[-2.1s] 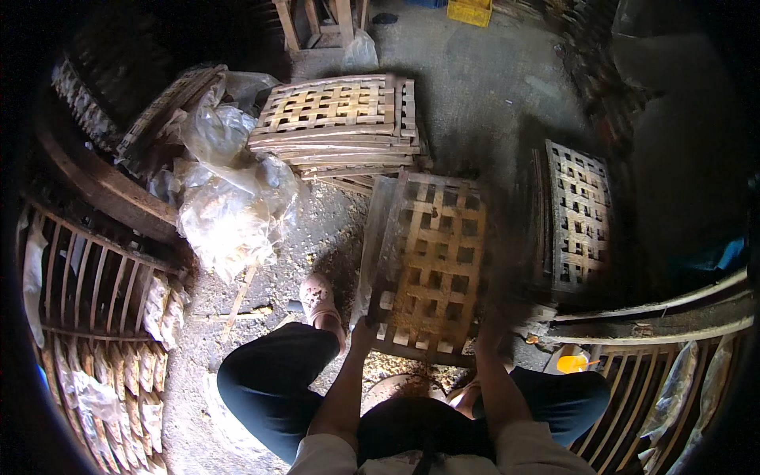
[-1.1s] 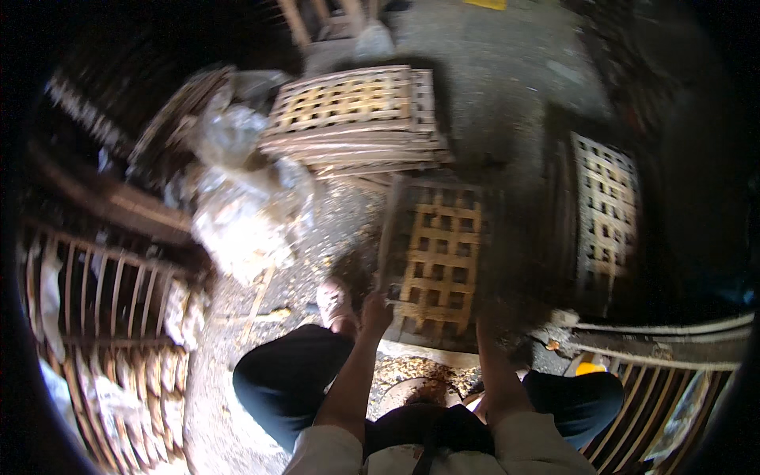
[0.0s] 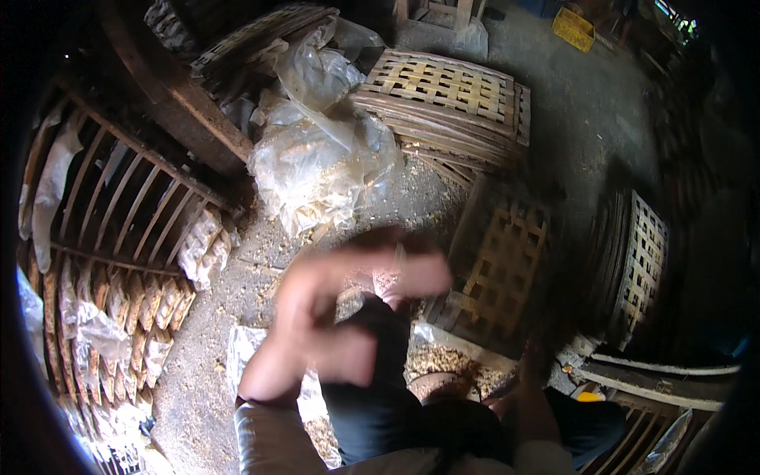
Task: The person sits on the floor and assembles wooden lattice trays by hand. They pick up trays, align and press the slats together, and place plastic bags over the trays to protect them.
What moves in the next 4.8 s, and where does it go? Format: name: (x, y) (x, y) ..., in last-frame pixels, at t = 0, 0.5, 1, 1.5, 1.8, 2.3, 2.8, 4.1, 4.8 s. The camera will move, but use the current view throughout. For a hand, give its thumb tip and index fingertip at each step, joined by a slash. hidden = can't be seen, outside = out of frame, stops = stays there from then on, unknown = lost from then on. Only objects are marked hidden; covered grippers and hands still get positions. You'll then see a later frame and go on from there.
translucent plastic sheet: hidden hidden hidden hidden hidden (332, 128) (319, 92) (352, 157) (467, 367)
left hand: (391, 342)/(402, 294) (366, 158)/(351, 149) (316, 107)/(319, 100) (288, 89)/(292, 90) (305, 140)/(302, 137) (357, 164)/(353, 152) (294, 116)/(296, 111) (374, 163)/(370, 146) (478, 341)/(516, 313)
right hand: (525, 344)/(530, 340) (549, 356)/(550, 357) (541, 342)/(543, 346) (553, 352)/(551, 353) (594, 379)/(596, 369) (652, 391)/(651, 378) (652, 390)/(648, 373) (614, 359)/(619, 342) (492, 330)/(497, 302)

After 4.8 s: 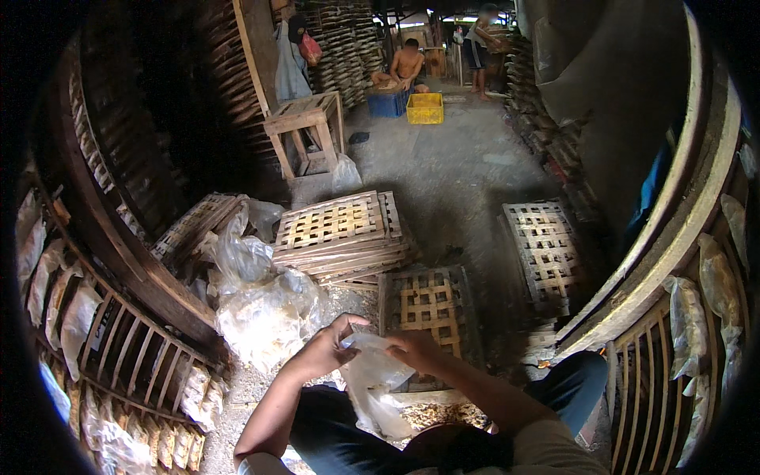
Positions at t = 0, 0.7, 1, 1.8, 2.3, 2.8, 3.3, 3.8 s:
translucent plastic sheet: (375, 380) (431, 385) (434, 373) (436, 354) (442, 375) (432, 367) (427, 360) (402, 359)
left hand: (359, 354)/(368, 327) (378, 350)/(380, 329) (378, 344)/(380, 323) (367, 324)/(365, 324) (449, 341)/(447, 339) (436, 325)/(429, 325) (418, 312)/(412, 316) (386, 308)/(383, 313)
right hand: (387, 354)/(379, 336) (468, 343)/(464, 340) (470, 333)/(470, 336) (502, 318)/(494, 319) (464, 340)/(460, 331) (464, 373)/(461, 353) (461, 383)/(462, 370) (444, 381)/(446, 366)

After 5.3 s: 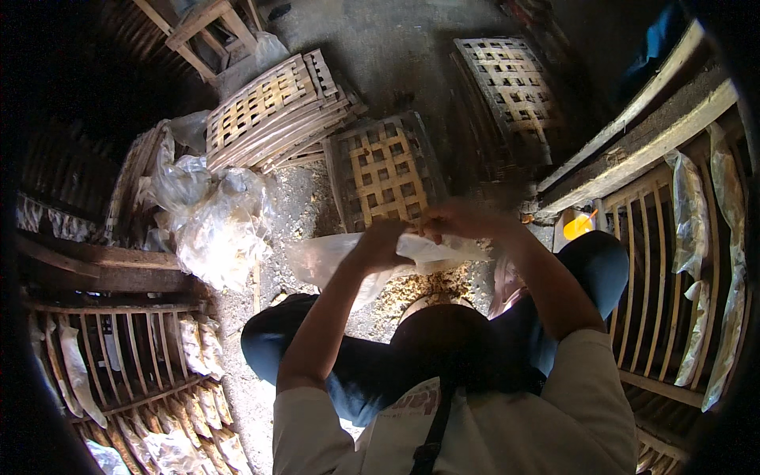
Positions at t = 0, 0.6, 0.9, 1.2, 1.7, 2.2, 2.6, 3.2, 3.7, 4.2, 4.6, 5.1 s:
translucent plastic sheet: (386, 258) (419, 250) (398, 235) (394, 216) (439, 251) (441, 235) (444, 227) (413, 210) (386, 199) (322, 194) (301, 201) (332, 212)
left hand: (411, 264)/(412, 229) (393, 230)/(399, 223) (355, 221)/(367, 207) (333, 231)/(345, 207) (429, 252)/(437, 187) (413, 202)/(406, 191) (417, 189)/(411, 186) (375, 169)/(364, 180) (337, 163)/(330, 179) (242, 171)/(250, 194) (226, 182)/(235, 201) (277, 203)/(272, 205)
right hand: (427, 234)/(424, 233) (465, 263)/(445, 215) (470, 220)/(466, 196) (468, 199)/(465, 182) (444, 239)/(437, 226) (456, 192)/(448, 186) (444, 212)/(440, 205) (447, 241)/(447, 230) (440, 240)/(437, 228) (435, 243)/(437, 231) (439, 246)/(443, 238) (466, 232)/(471, 229)

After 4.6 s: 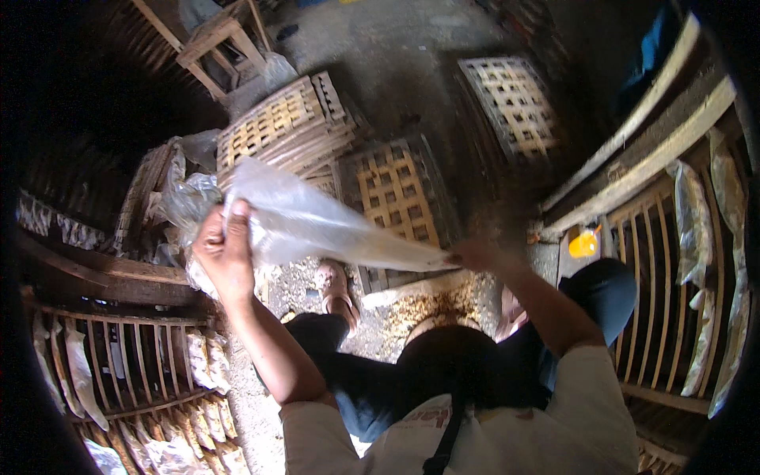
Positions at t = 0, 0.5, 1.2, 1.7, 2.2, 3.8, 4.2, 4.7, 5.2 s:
translucent plastic sheet: (311, 223) (345, 234) (320, 182) (371, 171) (388, 201) (401, 208) stops
wooden lattice tray: (511, 109) (511, 109) (511, 109) (511, 109) (511, 109) (534, 25) (505, 28) (380, 101) (348, 200)
left hand: (240, 203)/(248, 221) (288, 224)/(283, 226) (325, 228)/(323, 214) (421, 244)/(420, 238) (430, 290)/(436, 278) (447, 252)/(454, 234) (427, 264)/(434, 244) (374, 193)/(327, 154) (368, 249)/(327, 207)
right hand: (446, 266)/(449, 258) (473, 252)/(478, 249) (398, 135)/(394, 133) (434, 137)/(424, 140) (418, 188)/(415, 186) (573, 91)/(578, 61) (557, 101)/(562, 71) (513, 207)/(504, 180) (461, 288)/(447, 267)

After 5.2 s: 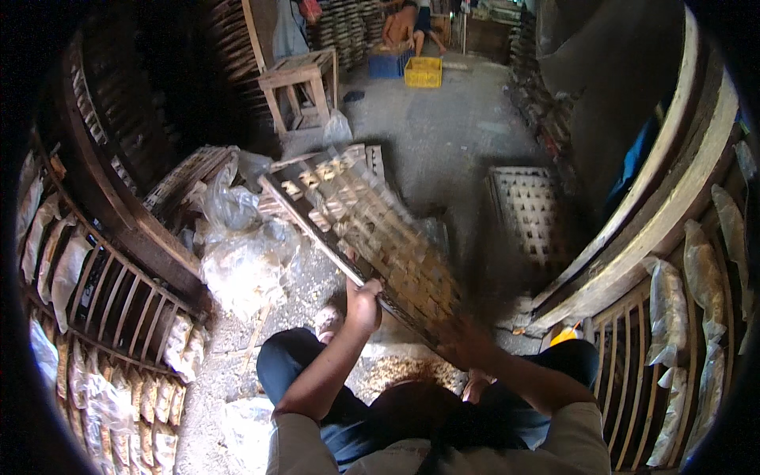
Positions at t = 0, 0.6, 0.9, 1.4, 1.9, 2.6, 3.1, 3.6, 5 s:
wooden lattice tray: (374, 249) (443, 277) (424, 299) (420, 303) (425, 308) (421, 311) (427, 312) stops
left hand: (380, 288)/(357, 249) (385, 298)/(388, 275) (359, 278)/(366, 273) (369, 287)/(374, 284) (371, 298)/(377, 292) (362, 305)/(369, 297) (370, 305)/(377, 299) (374, 303)/(381, 298) (372, 300)/(380, 286)
right hand: (444, 343)/(436, 321) (527, 236)/(522, 229) (495, 252)/(495, 244) (408, 342)/(391, 324) (397, 369)/(380, 349) (381, 363)/(376, 332) (388, 364)/(381, 336) (393, 376)/(380, 356) (378, 376)/(363, 350)

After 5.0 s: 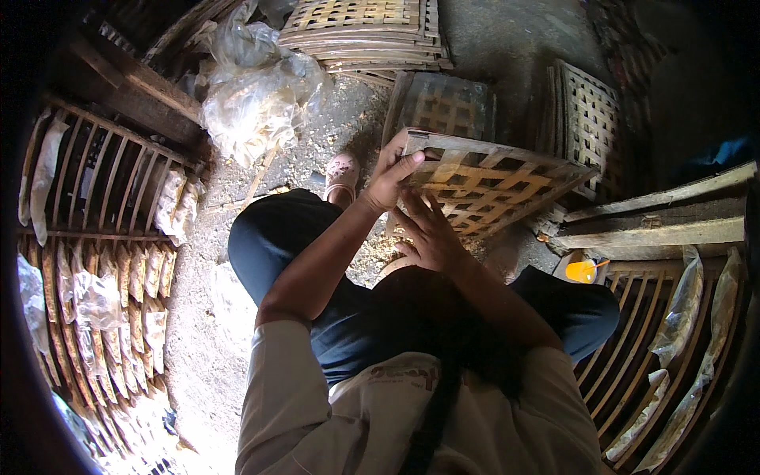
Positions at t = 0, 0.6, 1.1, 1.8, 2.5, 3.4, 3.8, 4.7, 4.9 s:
wooden lattice tray: (487, 188) (482, 180) (481, 176) (469, 175) (475, 176) (478, 176) (461, 169) (480, 175) (476, 172)
left hand: (421, 153)/(433, 137) (418, 146)/(428, 130) (416, 143)/(424, 129) (404, 140)/(414, 124) (405, 139)/(416, 126) (402, 138)/(412, 129) (384, 131)/(397, 124) (408, 136)/(418, 132) (407, 134)/(416, 128)
right hand: (398, 250)/(388, 215) (400, 236)/(405, 203) (413, 225)/(409, 214) (401, 243)/(395, 219) (399, 246)/(399, 212) (399, 244)/(400, 211) (400, 236)/(403, 223) (399, 212)/(398, 212) (390, 220)/(385, 232)

